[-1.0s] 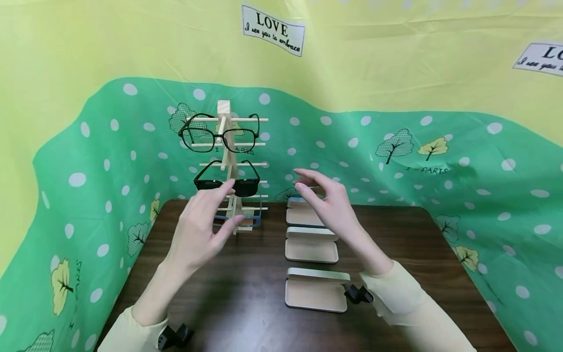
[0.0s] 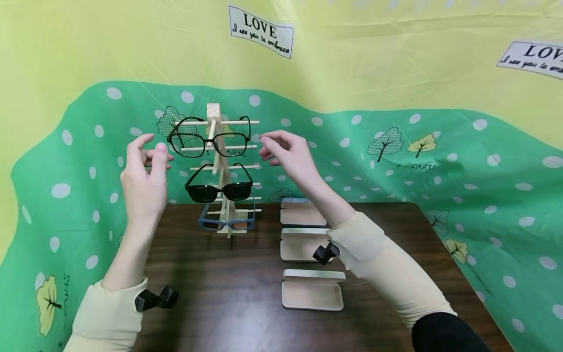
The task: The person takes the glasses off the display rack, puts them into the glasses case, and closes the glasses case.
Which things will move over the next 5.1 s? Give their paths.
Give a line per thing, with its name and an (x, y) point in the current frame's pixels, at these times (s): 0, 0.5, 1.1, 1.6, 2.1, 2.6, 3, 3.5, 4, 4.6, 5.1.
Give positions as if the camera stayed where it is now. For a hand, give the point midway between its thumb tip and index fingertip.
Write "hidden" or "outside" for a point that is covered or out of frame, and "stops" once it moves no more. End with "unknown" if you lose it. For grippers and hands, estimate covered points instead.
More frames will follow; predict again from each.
black-framed clear eyeglasses: (208, 143) (208, 143) (208, 143) (209, 142) (211, 138) (239, 143) (282, 161) (306, 184) (311, 206) (308, 218) (307, 221)
left hand: (165, 138) (171, 129) (174, 128) (183, 134) (181, 129) (204, 135) (248, 155) (277, 178) (281, 191) (284, 206) (284, 210)
right hand: (269, 138) (260, 128) (256, 126) (251, 134) (252, 127) (281, 128) (322, 143) (344, 169) (346, 193) (342, 206) (340, 213)

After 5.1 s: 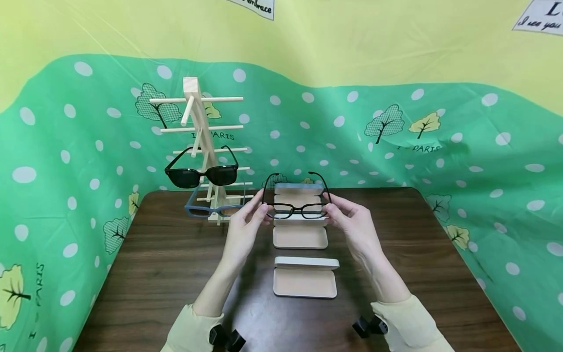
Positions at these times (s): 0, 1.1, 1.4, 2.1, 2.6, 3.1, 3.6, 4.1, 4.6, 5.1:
black-framed clear eyeglasses: (297, 209) (297, 211) (298, 211) (297, 212) (298, 213) (296, 214) (297, 217) (298, 222) (300, 232) (303, 250)
left hand: (273, 197) (277, 201) (278, 203) (279, 206) (280, 207) (279, 208) (279, 210) (278, 216) (281, 225) (284, 246)
right hand: (334, 200) (334, 201) (333, 202) (334, 203) (334, 203) (332, 206) (331, 210) (333, 217) (334, 228) (337, 247)

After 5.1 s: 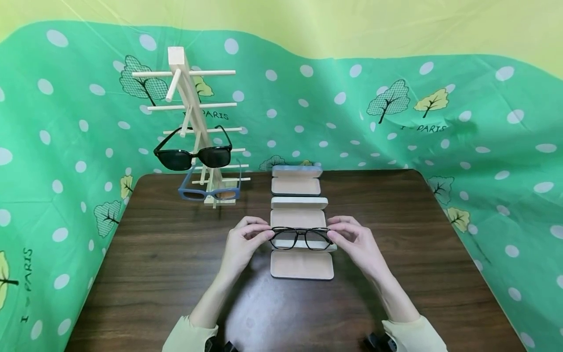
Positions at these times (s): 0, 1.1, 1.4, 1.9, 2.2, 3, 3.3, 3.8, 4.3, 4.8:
black-framed clear eyeglasses: (301, 237) (302, 261) stops
left hand: (281, 232) (285, 258) (285, 260) (285, 260) (286, 260) (286, 260) (286, 259) (282, 256) (274, 235) (282, 239)
right hand: (336, 233) (335, 260) (334, 261) (334, 262) (333, 262) (333, 261) (334, 261) (344, 259) (350, 236) (344, 237)

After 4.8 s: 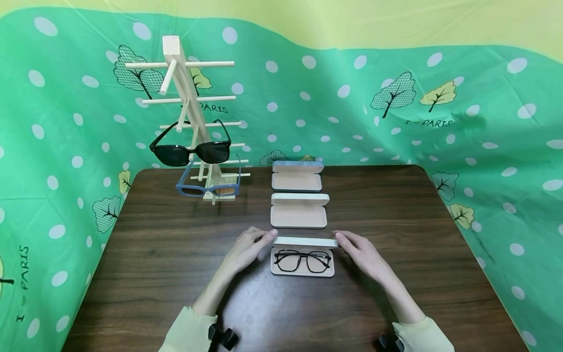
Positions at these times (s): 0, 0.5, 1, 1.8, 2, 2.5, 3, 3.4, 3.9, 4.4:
left hand: (282, 236) (285, 242) (285, 247) (284, 240) (284, 240) (284, 242) (285, 246) stops
right hand: (345, 234) (340, 243) (337, 244) (331, 240) (331, 241) (332, 244) (332, 247) (332, 249) stops

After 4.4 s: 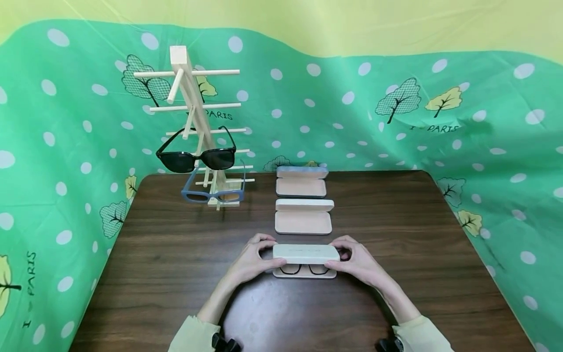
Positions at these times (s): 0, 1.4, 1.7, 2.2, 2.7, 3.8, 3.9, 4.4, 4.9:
right hand: (335, 258) (335, 261) (335, 261) (334, 264) (334, 265) (335, 269) (335, 269) (336, 255) (334, 235)

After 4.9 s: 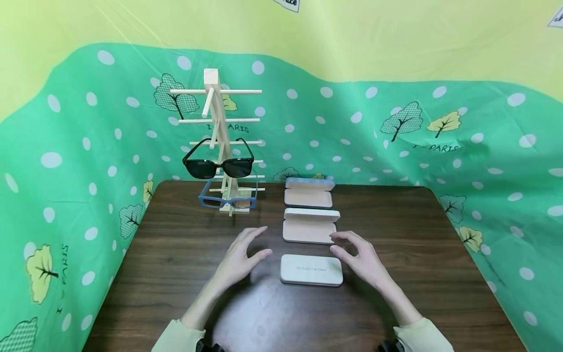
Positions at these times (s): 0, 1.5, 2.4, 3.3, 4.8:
black sunglasses: (219, 167) (219, 167) (219, 167) (219, 168) (242, 189)
left hand: (277, 241) (219, 204) (189, 163) (192, 162) (210, 186)
right hand: (340, 242) (293, 190) (268, 162) (257, 162) (283, 177)

